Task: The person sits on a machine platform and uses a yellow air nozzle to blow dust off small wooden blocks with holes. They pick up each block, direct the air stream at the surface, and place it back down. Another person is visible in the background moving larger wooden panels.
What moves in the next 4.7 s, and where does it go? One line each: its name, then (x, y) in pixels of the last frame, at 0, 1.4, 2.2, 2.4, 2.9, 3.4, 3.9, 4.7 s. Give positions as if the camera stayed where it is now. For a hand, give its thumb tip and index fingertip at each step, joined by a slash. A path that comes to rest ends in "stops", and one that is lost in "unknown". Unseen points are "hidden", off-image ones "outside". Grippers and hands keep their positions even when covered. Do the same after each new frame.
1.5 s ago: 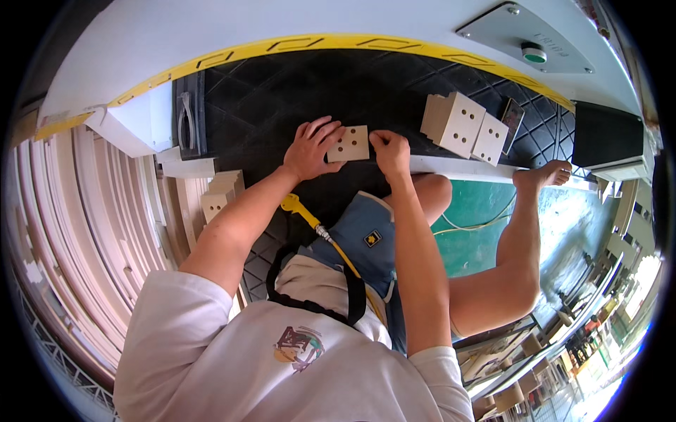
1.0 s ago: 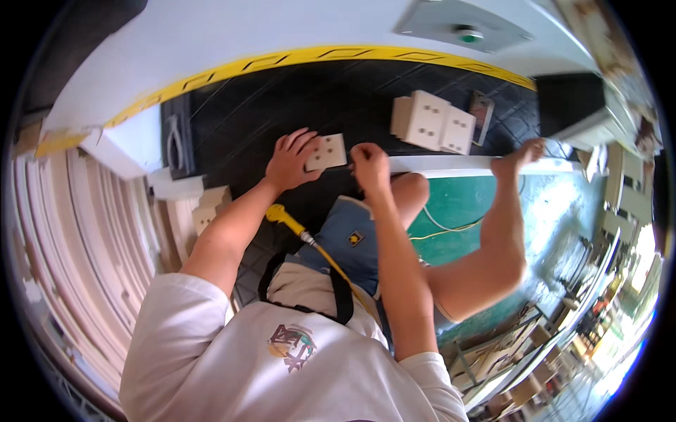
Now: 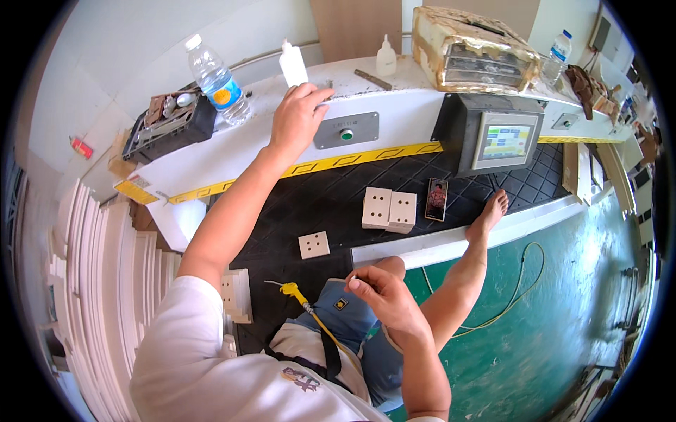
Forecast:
short flat metal scraper blade: (350, 283) (365, 316) (360, 311) (347, 278) (344, 249) (336, 249) (336, 245) (334, 243)
small metal router bit: (330, 87) (359, 300) hidden hidden hidden hidden hidden hidden
left hand: (330, 107)/(332, 93) (359, 317)/(358, 303) (340, 94)/(340, 88) (344, 96)/(347, 88) (320, 259)/(314, 232) stops
right hand: (355, 279)/(350, 280) (368, 321)/(383, 319) (345, 314)/(348, 313) (351, 277)/(353, 287) (342, 248)/(343, 253) (336, 247)/(339, 245) stops

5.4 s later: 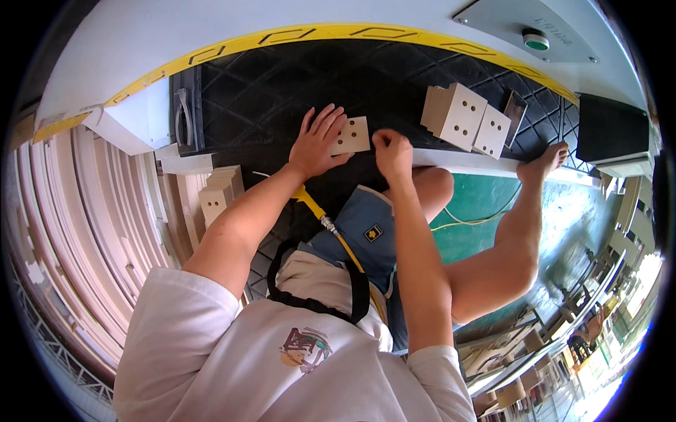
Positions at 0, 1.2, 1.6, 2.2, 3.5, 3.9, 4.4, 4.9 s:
small wooden block with four holes: (351, 136) (350, 135) (349, 134) (350, 136) (341, 123) stops
short flat metal scraper blade: hidden hidden (371, 136) hidden hidden (361, 129) stops
left hand: (348, 153)/(344, 117) (348, 151)/(344, 115) (347, 152)/(344, 116) (348, 152)/(345, 116) (332, 118)/(334, 102) stops
right hand: (372, 136)/(375, 135) (380, 137)/(380, 134) (373, 132)/(376, 131) (377, 154)/(377, 156) (370, 131)/(371, 126) (363, 126)/(364, 124) stops

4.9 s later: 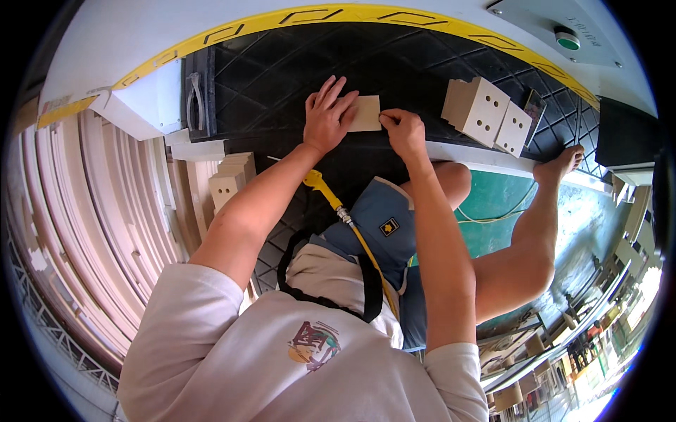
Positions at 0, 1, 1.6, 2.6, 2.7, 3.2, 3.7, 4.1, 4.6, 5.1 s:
small wooden block with four holes: (362, 114) (363, 110) (361, 114) (352, 109) (369, 111) (326, 92) (330, 92) (339, 113) (339, 116) (333, 108)
yellow air blow gun: (318, 183) (318, 183) (318, 183) (318, 183) (318, 183) (312, 205) (425, 220) (382, 229) (377, 177) (363, 192)
left hand: (353, 109)/(355, 94) (354, 105)/(355, 91) (351, 109)/(352, 95) (348, 131)/(342, 97) (362, 130)/(357, 99) (313, 97)/(300, 83) (337, 117)/(312, 82) (339, 135)/(321, 110) (334, 141)/(314, 120) (333, 133)/(314, 130)
right hand: (383, 116)/(383, 113) (392, 127)/(392, 125) (386, 125)/(387, 123) unknown

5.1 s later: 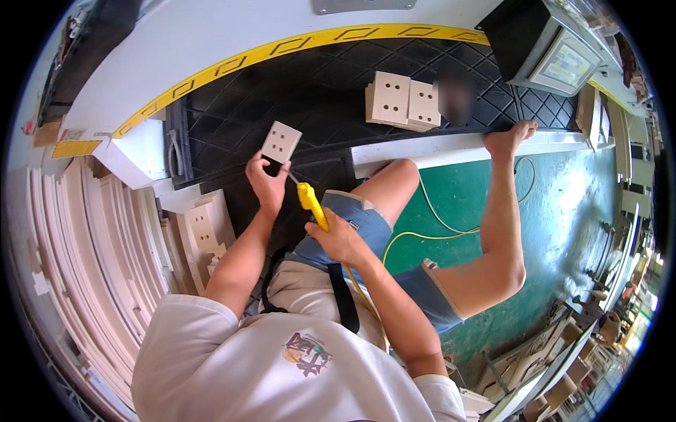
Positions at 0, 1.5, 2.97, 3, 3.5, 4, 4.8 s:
yellow air blow gun: (309, 199) (317, 197) (316, 198) (316, 198) (356, 143) (400, 91) (420, 312)
left hand: (286, 164)/(268, 163) (241, 61)/(235, 70) (244, 72)/(239, 70) (245, 72)/(240, 71) (282, 126)/(274, 118) (305, 155)/(294, 140) (344, 123)/(356, 127)
right hand: (312, 220)/(321, 210) (317, 220)/(315, 221) (316, 221)/(311, 220) (316, 221)/(311, 219) (341, 195)/(343, 155) (373, 150)/(382, 109) (411, 340)/(402, 314)

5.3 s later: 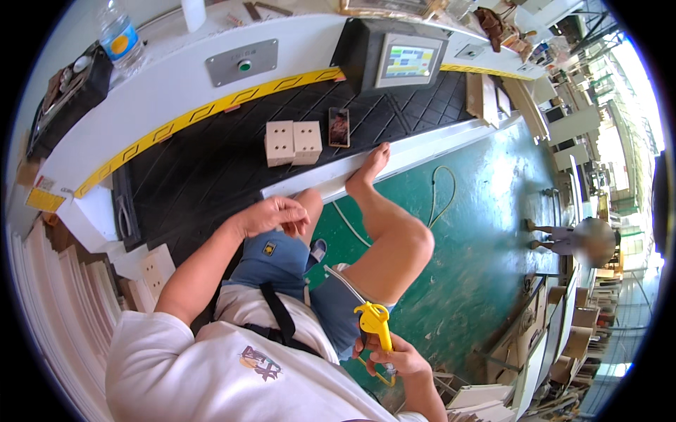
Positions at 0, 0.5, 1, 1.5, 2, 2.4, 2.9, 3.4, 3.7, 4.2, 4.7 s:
yellow air blow gun: (375, 321) (362, 294) (340, 263) (309, 306) (263, 267) (269, 277) stops
left hand: (302, 212)/(306, 225) (239, 184)/(253, 204) (198, 242)/(215, 244) (226, 200)/(238, 202) (179, 183)/(186, 183) (213, 197)/(220, 199) (214, 197)/(223, 202) (207, 200)/(216, 205) (210, 199)/(218, 205) (221, 201)/(228, 206) (217, 175)/(221, 183)
right hand: (374, 357)/(358, 328) (367, 325)/(350, 305) (352, 296)/(343, 284) (314, 338)/(309, 316) (266, 303)/(255, 284) (274, 308)/(269, 278) (277, 306)/(275, 275) (272, 300)/(273, 273) (275, 300)/(275, 273) (282, 307)/(273, 280) (278, 304)/(275, 274)

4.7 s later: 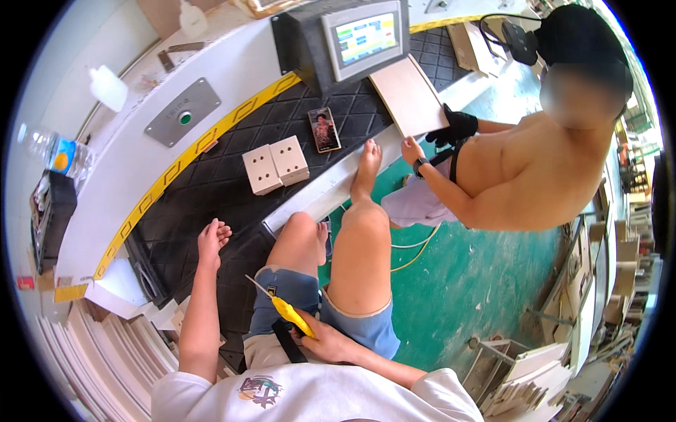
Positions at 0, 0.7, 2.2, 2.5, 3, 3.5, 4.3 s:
yellow air blow gun: (286, 311) (297, 294) stops
short flat metal scraper blade: (166, 61) (166, 61) (166, 61) (166, 61) (166, 61) (166, 61) (122, 119)
large wooden panel with groove: (409, 97) (409, 97) (409, 97) (414, 98) (405, 98) (405, 100) (401, 150)
left hand: (215, 219)/(222, 224) (238, 228)/(242, 230) (163, 96)/(150, 78) (150, 102)/(143, 85) (154, 92)/(151, 78) (148, 90)/(150, 76) (114, 124)/(110, 122)
right hand: (300, 338)/(292, 309) (413, 222)/(404, 204) (420, 157)/(414, 155) (424, 147)/(418, 145) (416, 147)/(412, 146) (407, 143)/(405, 144) (467, 199)/(463, 191)

